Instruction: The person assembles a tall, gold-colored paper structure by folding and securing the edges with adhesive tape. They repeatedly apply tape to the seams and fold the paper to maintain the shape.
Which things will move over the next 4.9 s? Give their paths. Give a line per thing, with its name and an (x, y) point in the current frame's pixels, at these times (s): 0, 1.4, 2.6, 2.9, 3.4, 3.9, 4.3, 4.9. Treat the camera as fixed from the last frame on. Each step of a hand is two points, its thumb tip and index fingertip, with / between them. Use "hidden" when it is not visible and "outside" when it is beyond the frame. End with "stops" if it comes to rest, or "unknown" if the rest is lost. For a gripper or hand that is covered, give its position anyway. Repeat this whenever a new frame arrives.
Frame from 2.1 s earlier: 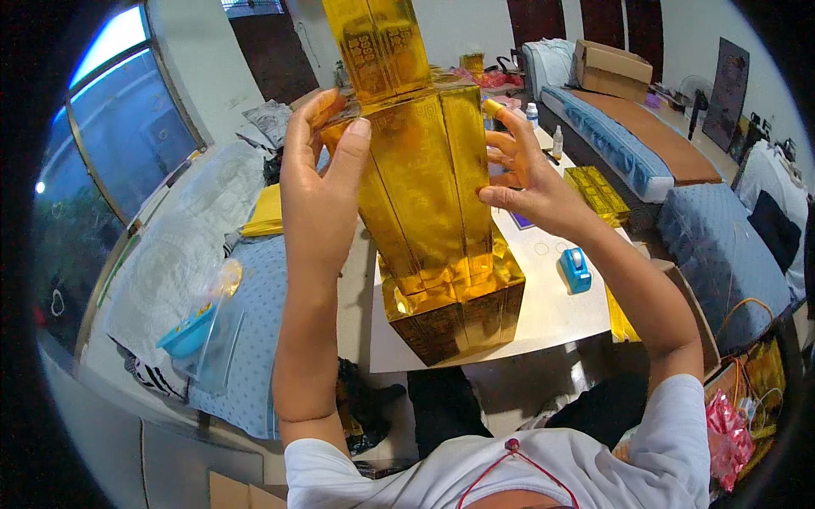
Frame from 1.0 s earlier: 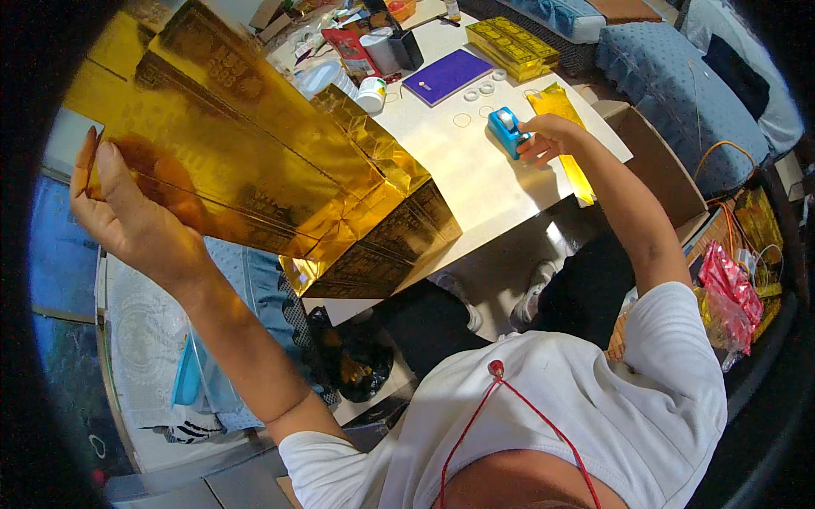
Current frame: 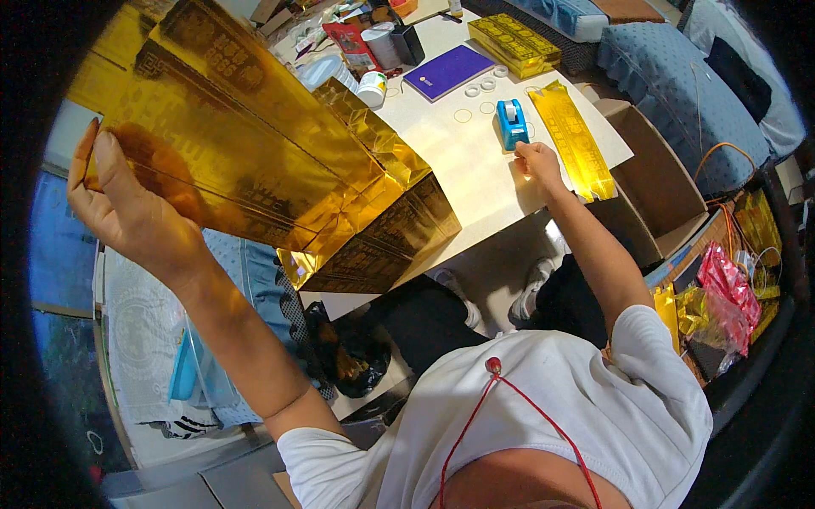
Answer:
tall gold paper structure: (259, 162) (263, 156) (273, 153) stops
piece of clear tape: hidden hidden hidden (526, 139) (529, 153) (541, 156) (522, 108) outside
left hand: (102, 137)/(102, 123) (106, 131)/(103, 127) (521, 146)/(508, 135) (523, 147)/(509, 138) (521, 146)/(510, 137) (519, 146)/(508, 137) (517, 168)/(511, 155) (213, 248)/(157, 253)
right hand: (516, 142)/(518, 152) (515, 137)/(525, 139) (521, 138)/(528, 146) (528, 137)/(537, 148) (531, 152)/(539, 163) (541, 154)/(545, 160) (530, 110)/(530, 114) outside/(384, 0)

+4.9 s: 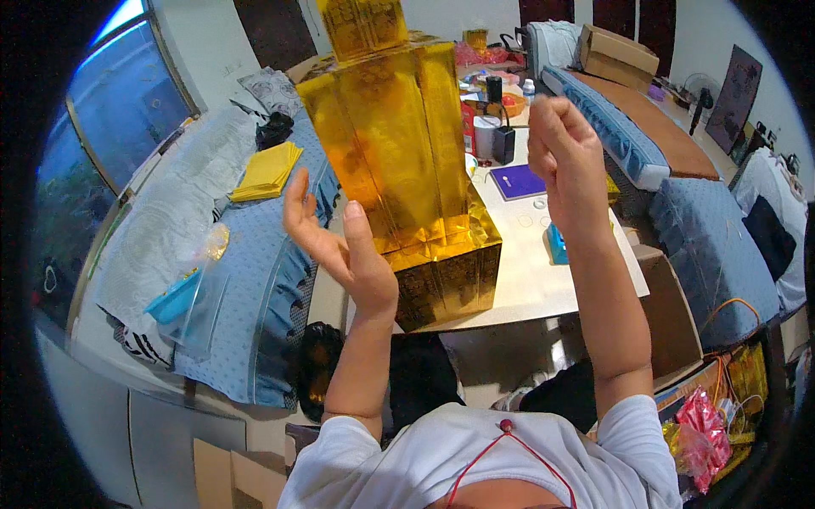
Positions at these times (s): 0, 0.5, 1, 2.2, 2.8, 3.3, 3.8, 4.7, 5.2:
tall gold paper structure: (401, 165) (425, 145) (406, 142) (421, 137) stops
piece of clear tape: (535, 99) (501, 24) (472, 4) (472, 15) (481, 15) (468, 18) (462, 26) (475, 32) (478, 36)
left hand: (353, 203)/(303, 175) (469, 252)/(401, 196) (313, 114)/(297, 79) (377, 84)/(349, 53) (387, 84)/(348, 58) (385, 85)/(348, 58) (380, 85)/(345, 58) (376, 82)/(341, 56) (439, 0)/outside
right hand: (534, 103)/(533, 123) (508, 26)/(510, 51) (472, 1)/(486, 25) (473, 9)/(494, 36) (486, 7)/(500, 32) (473, 16)/(494, 40) (464, 24)/(492, 51) (471, 25)/(499, 49) (480, 28)/(492, 46)

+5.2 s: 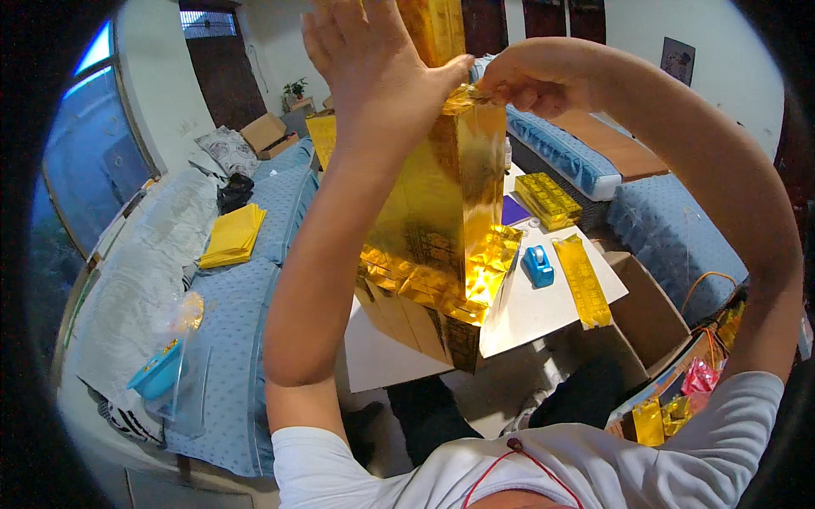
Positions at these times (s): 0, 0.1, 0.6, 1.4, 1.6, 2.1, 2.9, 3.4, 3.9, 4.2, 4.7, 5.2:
left hand: (443, 56)/outside (440, 60)/outside (449, 71)/(473, 65) (460, 84)/(452, 75) (464, 83)/(459, 72) (459, 86)/(454, 73) (434, 76)/(462, 16) (416, 62)/outside (430, 60)/(345, 16) (406, 43)/(319, 38) (397, 52)/(322, 44) (393, 50)/(321, 46)
right hand: (474, 82)/(483, 97) (472, 84)/(479, 100) (475, 83)/(480, 99) (487, 86)/(482, 91) (491, 84)/(488, 56) (484, 87)/(496, 59) (485, 88)/(487, 64) (482, 89)/(472, 68) (481, 79)/(462, 63) (477, 88)/(455, 62) (504, 96)/(455, 68) (509, 188)/(472, 111)

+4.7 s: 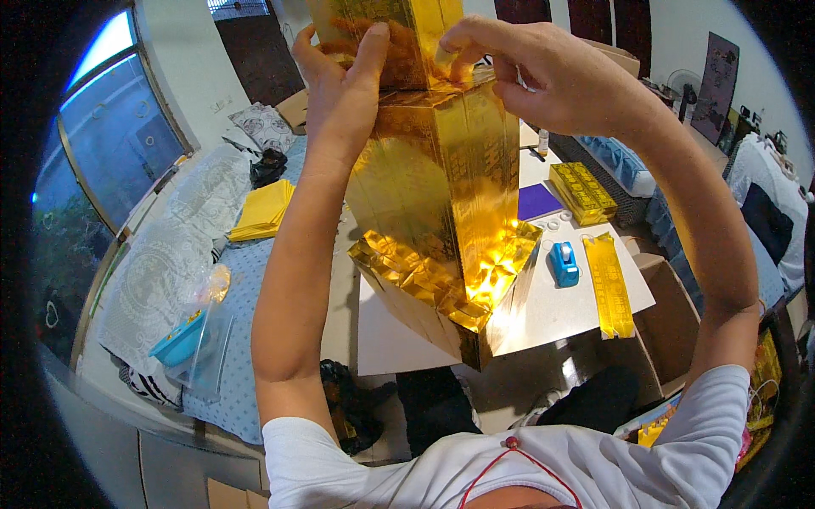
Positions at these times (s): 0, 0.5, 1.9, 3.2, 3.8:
tall gold paper structure: (436, 185) (428, 188) (439, 204) stops
left hand: (383, 35)/(314, 32) (379, 33)/(313, 34) (564, 291)/(558, 269) (568, 281)/(561, 273) (566, 280)/(560, 271)
right hand: (510, 79)/(449, 49) (521, 185)/(470, 97) (568, 260)/(574, 253) (575, 279)/(581, 282) (571, 284)/(574, 292)

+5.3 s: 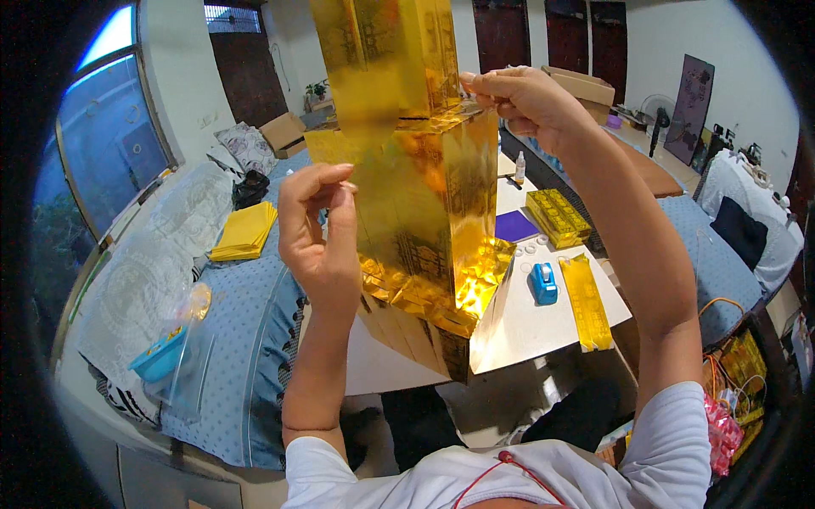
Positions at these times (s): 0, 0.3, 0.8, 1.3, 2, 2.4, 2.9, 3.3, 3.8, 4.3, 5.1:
tall gold paper structure: (418, 204) (418, 204) (426, 201) (429, 209) (433, 207) (433, 208) (431, 210) (434, 208) (432, 210) (429, 207) (435, 204)
piece of clear tape: (461, 83) (457, 83) (449, 86) (462, 87) (480, 84) (477, 82) (469, 80) (477, 78) (470, 100) (478, 88) (476, 96)
left hand: (344, 193)/(344, 174) (349, 163)/(354, 143) (398, 109)/(417, 75) (463, 109)/(493, 64) (463, 122)/(492, 74) (462, 127)/(481, 75) (463, 128)/(484, 69) (463, 126)/(484, 69) (470, 117)/(467, 94) (472, 99)/(460, 90) (461, 94)/(457, 82)
right hand: (462, 78)/(475, 97) (459, 80)/(475, 103) (447, 85)/(464, 101) (456, 85)/(463, 100) (478, 93)/(467, 82) (476, 91)/(471, 73) (460, 78)/(465, 67) (459, 83)/(460, 71) (475, 93)/(464, 77) (466, 82)/(450, 86) (484, 94)/(479, 58)

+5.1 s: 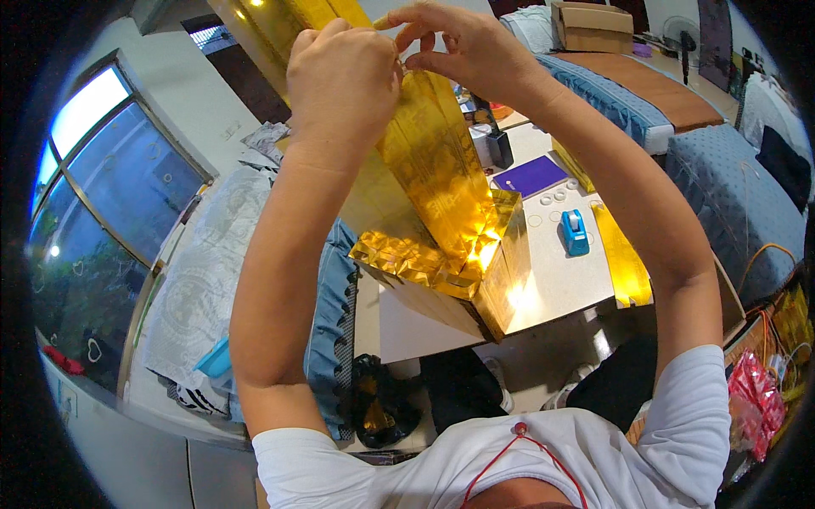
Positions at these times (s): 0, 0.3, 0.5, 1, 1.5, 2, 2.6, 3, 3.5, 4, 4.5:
tall gold paper structure: (418, 172) (415, 171) (413, 171) (411, 172) (413, 177) (417, 178) (414, 179) (413, 179) (397, 176) (405, 177) (410, 207)
piece of clear tape: (402, 61) (399, 60) (392, 56) (376, 69) (386, 78) hidden hidden hidden hidden hidden hidden
left hand: (387, 64)/(381, 54) (384, 65)/(376, 57) (384, 56)/(374, 45) (339, 85)/(331, 80) (328, 100)/(334, 102) (329, 103)/(338, 103) (346, 108)/(351, 105) (352, 110)/(356, 101) (280, 138)/(274, 123) (307, 182)/(293, 153) (564, 281)/(566, 259)
right hand: (407, 56)/(385, 24) (408, 52)/(396, 32) (409, 53)/(395, 31) (409, 56)/(375, 39) (406, 69)/(372, 38) (421, 83)/(385, 53) (421, 65)/(389, 44) (450, 70)/(397, 39) (419, 94)/(421, 31) (439, 84)/(452, 27) (584, 198)/(585, 195)

